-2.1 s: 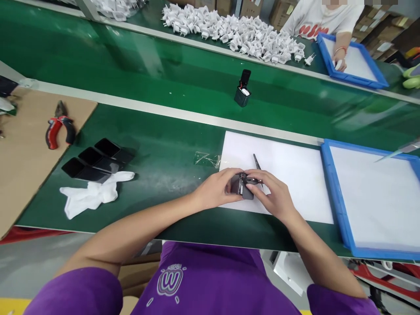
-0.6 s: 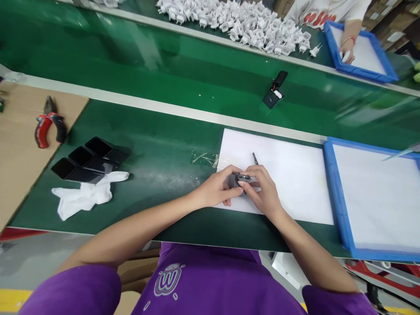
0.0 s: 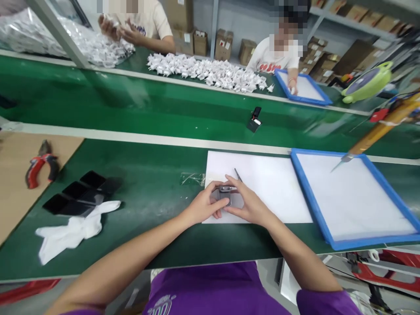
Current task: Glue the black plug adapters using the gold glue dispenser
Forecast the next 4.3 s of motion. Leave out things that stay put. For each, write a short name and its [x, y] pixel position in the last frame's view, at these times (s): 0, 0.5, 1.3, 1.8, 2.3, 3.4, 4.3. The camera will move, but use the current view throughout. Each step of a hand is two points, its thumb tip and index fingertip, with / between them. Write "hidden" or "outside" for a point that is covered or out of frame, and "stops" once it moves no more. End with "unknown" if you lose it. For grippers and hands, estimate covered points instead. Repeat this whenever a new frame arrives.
black plug adapter: [228, 195] [275, 158] stops
black plug adapter: [255, 121] [255, 121] [270, 118] [222, 183] [225, 188] [259, 206] [275, 203]
gold glue dispenser: [384, 128] [384, 128] [384, 128] [384, 128] [366, 150] [404, 111] [386, 109]
left hand: [230, 199]/[226, 184] [227, 194]/[223, 181] [225, 194]/[223, 182] [226, 195]/[223, 169] [221, 198]/[237, 189] [264, 215]/[260, 199] [278, 212]/[268, 200]
right hand: [227, 208]/[227, 176] [276, 152]/[294, 132] [266, 120]/[279, 103] [224, 198]/[228, 162] [373, 149]/[380, 139] [384, 134]/[318, 144] [385, 137]/[316, 140]

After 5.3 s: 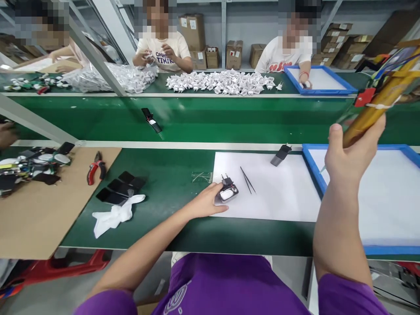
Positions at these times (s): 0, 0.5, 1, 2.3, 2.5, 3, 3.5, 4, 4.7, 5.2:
black plug adapter: [226, 192] [227, 196] [229, 201] [229, 202] [231, 201] [230, 198] [231, 199] [232, 200] [231, 199] [234, 197]
black tweezers: [247, 179] [247, 174] [255, 181] [247, 205] [262, 200] [243, 172] stops
gold glue dispenser: [374, 109] [335, 151] stops
right hand: [331, 134]/[388, 106] [245, 175]/[240, 167] [240, 182]/[234, 178] [228, 200]/[235, 207] [245, 197]/[244, 196] [231, 191]/[228, 181] [230, 193]/[227, 187] stops

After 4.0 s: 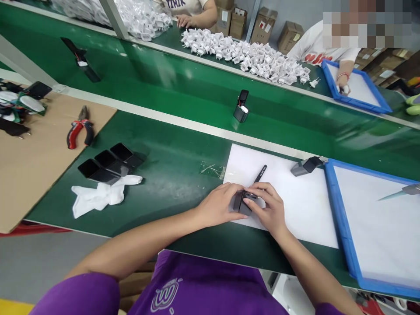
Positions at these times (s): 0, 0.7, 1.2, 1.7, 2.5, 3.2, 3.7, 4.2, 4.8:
black plug adapter: [243, 202] [243, 201] [247, 200] [253, 200] [322, 175] [318, 174] stops
black plug adapter: [241, 108] [241, 108] [241, 108] [241, 108] [241, 108] [313, 115] [283, 176] [268, 192] [353, 261]
gold glue dispenser: [407, 191] [407, 191] [407, 191] [407, 191] [407, 191] outside outside hidden hidden
left hand: [246, 219]/[246, 193] [248, 209]/[246, 193] [250, 206]/[245, 192] [242, 187]/[242, 184] [253, 172]/[249, 161] [310, 125]/[299, 108] [255, 191]/[263, 158] [243, 195]/[257, 177] [276, 221]/[277, 201]
right hand: [247, 200]/[246, 191] [246, 199]/[247, 194] [246, 200]/[247, 191] [260, 213]/[265, 174] [318, 180]/[342, 166] [403, 197]/[408, 194] [400, 194]/[391, 183] outside unknown

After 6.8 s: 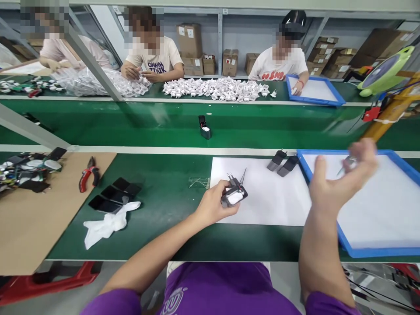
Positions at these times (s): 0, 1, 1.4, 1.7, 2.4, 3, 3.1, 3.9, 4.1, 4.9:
black plug adapter: [234, 193] [226, 199] [227, 201] [227, 201] [227, 199] [224, 195] [224, 195] [226, 196] stops
black plug adapter: [205, 129] [205, 129] [205, 129] [205, 129] [205, 129] [247, 129] [239, 130] [228, 158] stops
black tweezers: [243, 175] [243, 192] [242, 191] [239, 199] [248, 179] [240, 177] stops
gold glue dispenser: [387, 118] [325, 133] stops
left hand: [236, 204]/[232, 188] [229, 211]/[223, 195] [232, 212]/[225, 193] [233, 212]/[225, 193] [231, 211]/[225, 191] [224, 208]/[222, 195] [223, 209]/[223, 192] [231, 210]/[226, 189] stops
right hand: [318, 159]/[360, 137] [236, 199]/[232, 194] [236, 196]/[231, 194] [235, 202]/[231, 202] [257, 180]/[245, 177] [247, 131]/[253, 123] [240, 136]/[243, 130] [228, 191]/[227, 187] [229, 194]/[226, 189] [228, 195]/[225, 189]

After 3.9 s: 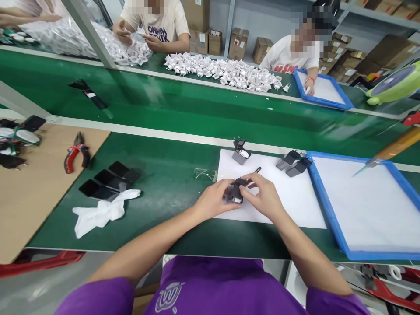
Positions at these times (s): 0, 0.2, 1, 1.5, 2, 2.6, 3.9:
black plug adapter: [234, 192] [234, 193] [234, 195] [233, 193] [237, 192] [308, 174] [337, 188]
black plug adapter: [241, 153] [241, 153] [241, 153] [241, 153] [241, 153] [241, 153] [240, 173]
gold glue dispenser: [398, 146] [398, 146] [398, 146] [398, 146] [398, 146] [398, 146] outside
left hand: [240, 207]/[236, 184] [241, 208]/[236, 185] [240, 207]/[235, 186] [240, 195]/[235, 187] [237, 194]/[236, 181] [234, 173]/[228, 159] [245, 184]/[240, 174]
right hand: [241, 187]/[239, 183] [242, 191]/[239, 185] [240, 192]/[237, 185] [239, 193]/[234, 186] [237, 208]/[239, 174] [304, 179]/[321, 165] [385, 118]/[344, 119]

